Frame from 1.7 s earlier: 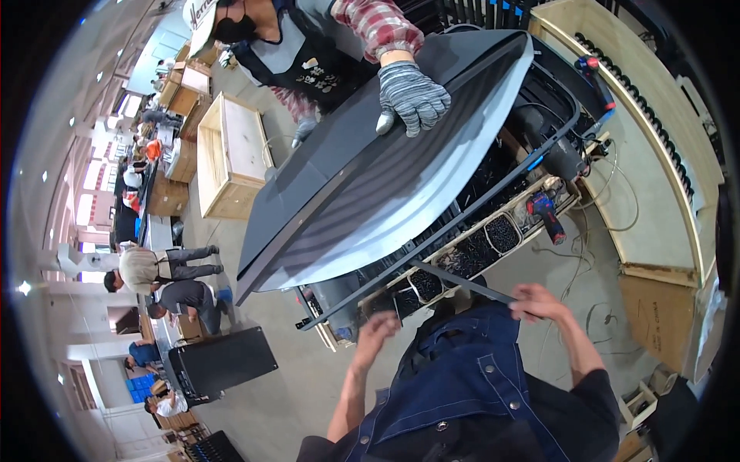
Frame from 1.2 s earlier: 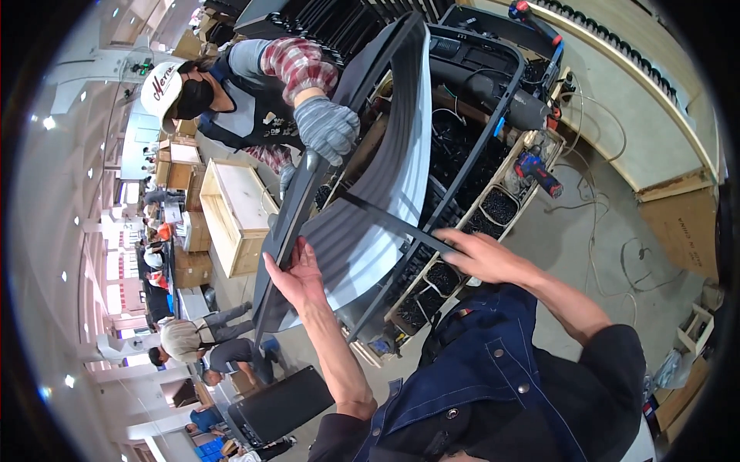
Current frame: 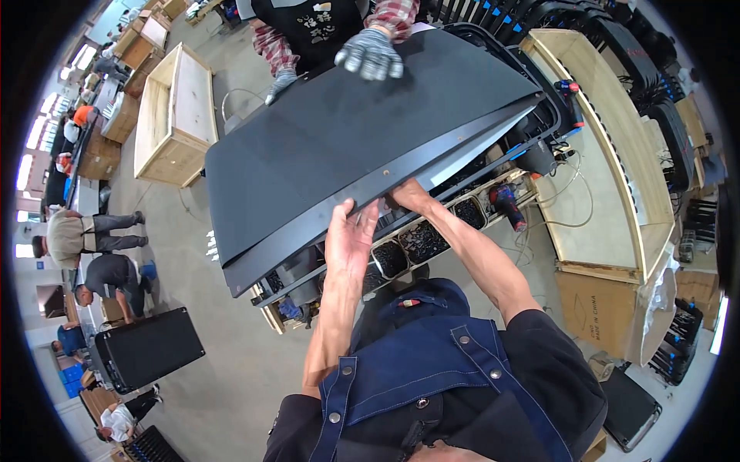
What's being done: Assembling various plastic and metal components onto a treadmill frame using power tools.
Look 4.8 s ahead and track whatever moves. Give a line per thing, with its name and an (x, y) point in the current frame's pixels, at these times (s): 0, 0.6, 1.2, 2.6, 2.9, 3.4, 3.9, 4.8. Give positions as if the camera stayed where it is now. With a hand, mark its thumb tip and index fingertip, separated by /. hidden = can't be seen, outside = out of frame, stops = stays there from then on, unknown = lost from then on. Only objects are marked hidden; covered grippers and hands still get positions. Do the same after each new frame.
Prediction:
treadmill deck with dark belt: (353, 150) (367, 132) (351, 148) (353, 153) (350, 147) (427, 114) (386, 129) (402, 135)
left hand: (349, 199)/(356, 194) (343, 213)/(356, 205) (323, 245)/(332, 246) (311, 279)/(319, 260) (314, 270)/(320, 255) (289, 276)/(308, 259) (292, 252)/(303, 241) (328, 271)/(347, 264)
right hand: (379, 180)/(376, 176) (413, 186)/(407, 173) (529, 110)/(528, 122) (543, 140)/(548, 134) (549, 142)/(554, 133) (542, 156)/(545, 141) (579, 151)/(577, 152) (563, 164)/(561, 164)

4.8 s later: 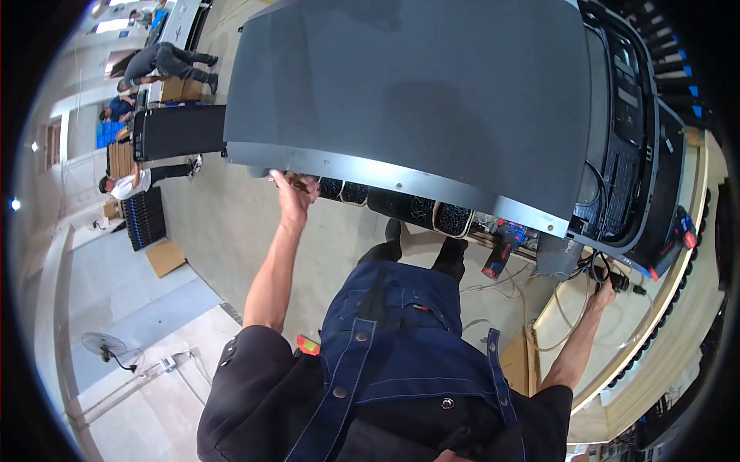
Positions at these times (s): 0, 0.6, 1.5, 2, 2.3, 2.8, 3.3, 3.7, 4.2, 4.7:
treadmill deck with dark belt: (405, 92) (320, 86) stops
black pneumatic screwdriver: (613, 280) (621, 418) (305, 299) (339, 269) (387, 261) (303, 218) (252, 158) (249, 162) (258, 163) (280, 166)
black bolt: hidden hidden hidden (330, 255) (327, 255) (321, 190) hidden hidden hidden hidden
left hand: (276, 171)/(306, 171) (325, 182)/(324, 183) (322, 204)/(329, 203) (324, 259)/(334, 255) (327, 253)/(325, 250) (343, 170)/(353, 175) (311, 167)/(339, 168) (306, 161)/(327, 159) stops
right hand: (608, 274)/(608, 271) (618, 460)/(645, 414) (284, 308)/(325, 229) (342, 259)/(362, 207) (407, 243)/(426, 211) (302, 199)/(311, 164) (268, 174)/(260, 149) (269, 177)/(261, 149) (279, 170)/(269, 150) (290, 174)/(298, 132)

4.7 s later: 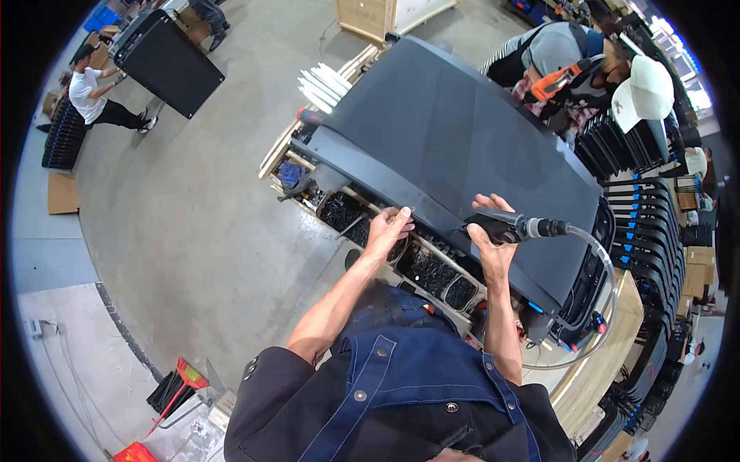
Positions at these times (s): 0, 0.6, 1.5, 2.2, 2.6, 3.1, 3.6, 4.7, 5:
black pneumatic screwdriver: (503, 228) (500, 227) (500, 227) (500, 227) (500, 227) (500, 227) (492, 219) (494, 217) (488, 217)
small silver wrench: (351, 225) (351, 253) (351, 301) (433, 313) (417, 302) (401, 293) (421, 263) (425, 266) (428, 264)
small metal nut: hidden hidden (389, 255) (433, 272) (439, 273) hidden hidden hidden hidden
left hand: (405, 209)/(405, 213) (361, 227)/(360, 215) (372, 257)/(375, 269) (427, 281)/(425, 271) (428, 279)/(435, 268) (430, 255)/(424, 260) (453, 230)/(449, 236) (450, 233)/(447, 232) (449, 232)/(446, 229)
right hand: (467, 227)/(490, 201) (391, 255)/(393, 248) (394, 253)/(392, 249) (441, 283)/(445, 276) (443, 280)/(443, 272) (462, 272)/(467, 259) (460, 225)/(480, 195) (475, 223)/(496, 204) (469, 222)/(488, 203)

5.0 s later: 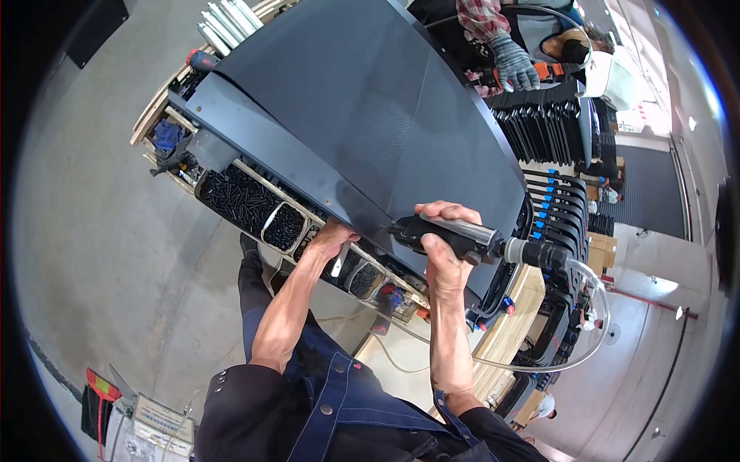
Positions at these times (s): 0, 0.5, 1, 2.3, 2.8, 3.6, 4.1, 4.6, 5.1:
black pneumatic screwdriver: (453, 239) (453, 245) (452, 239) (446, 393) (453, 337) (450, 325) stops
orange pneumatic screwdriver: hidden hidden hidden hidden hidden hidden hidden (432, 366) (434, 384)
small silver wrench: (340, 261) (342, 260) (339, 257) hidden hidden hidden hidden (247, 198) (247, 198)
left hand: (364, 220)/(361, 217) (367, 217)/(365, 220) (365, 224)/(366, 226) (343, 219)/(348, 218) (338, 192)/(335, 194) (334, 192)/(322, 190) (316, 263)/(307, 265) (323, 252)/(315, 232) (315, 253)/(318, 247)
right hand: (423, 240)/(448, 215) (427, 244)/(452, 220) (430, 253)/(458, 188) (455, 380)/(450, 386) (446, 331)/(451, 333) (415, 336)/(411, 335) (413, 311)/(410, 308) (438, 368)/(434, 365) (450, 389)/(442, 375)

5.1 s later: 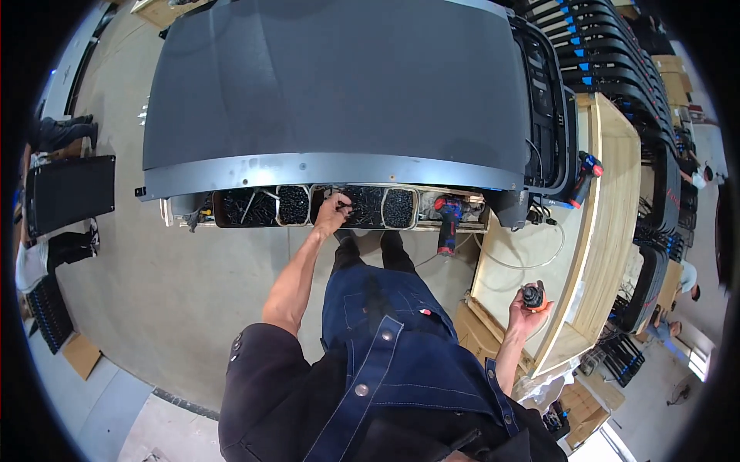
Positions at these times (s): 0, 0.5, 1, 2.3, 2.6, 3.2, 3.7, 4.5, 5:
orange pneumatic screwdriver: (534, 299) (580, 348) (563, 349) (568, 234) (596, 226) (579, 185) (587, 189) (580, 193) (576, 189)
handful of black screws: (343, 208) (342, 206) (347, 208) (472, 219) (505, 201) (477, 229) (476, 241) (480, 237) (479, 231)
left hand: (346, 209)/(347, 202) (342, 198)/(345, 196) (345, 203)/(353, 202) (479, 223)/(475, 219) (504, 193)/(511, 198) (484, 212)/(491, 222) (480, 223)/(492, 234) (486, 233)/(488, 234) (480, 223)/(484, 223)
right hand: (555, 301)/(542, 285) (596, 348)/(594, 332) (564, 348)/(590, 314) (577, 225)/(576, 208) (588, 213)/(601, 195) (545, 179)/(562, 157) (558, 178)/(576, 164) (551, 179)/(570, 163) (547, 182)/(565, 165)

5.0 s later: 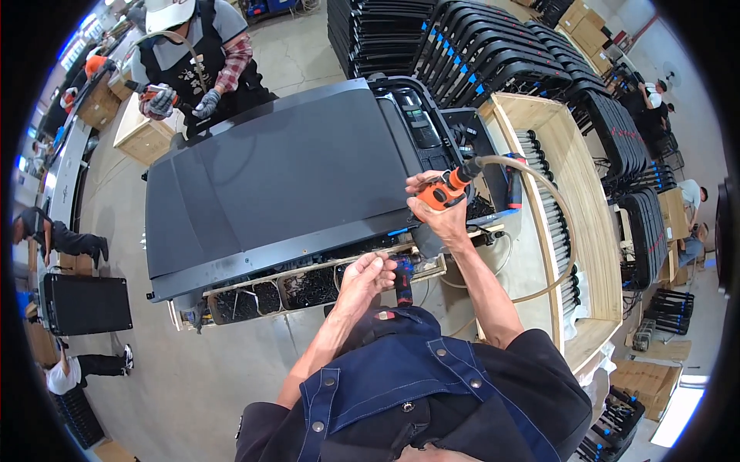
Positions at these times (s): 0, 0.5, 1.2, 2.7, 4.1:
orange pneumatic screwdriver: (443, 192) (448, 231) (379, 252) (304, 246) (189, 270)
handful of black screws: (383, 266) (370, 279) (337, 275) (281, 291) (219, 297)
left hand: (379, 259)/(387, 258) (360, 266)/(369, 262) (322, 257)/(333, 256) (274, 281)/(283, 283) (211, 291)/(225, 292)
right hand: (411, 201)/(421, 178) (444, 228)/(444, 199) (354, 257)/(376, 222) (290, 246)/(301, 213) (184, 277)/(177, 257)

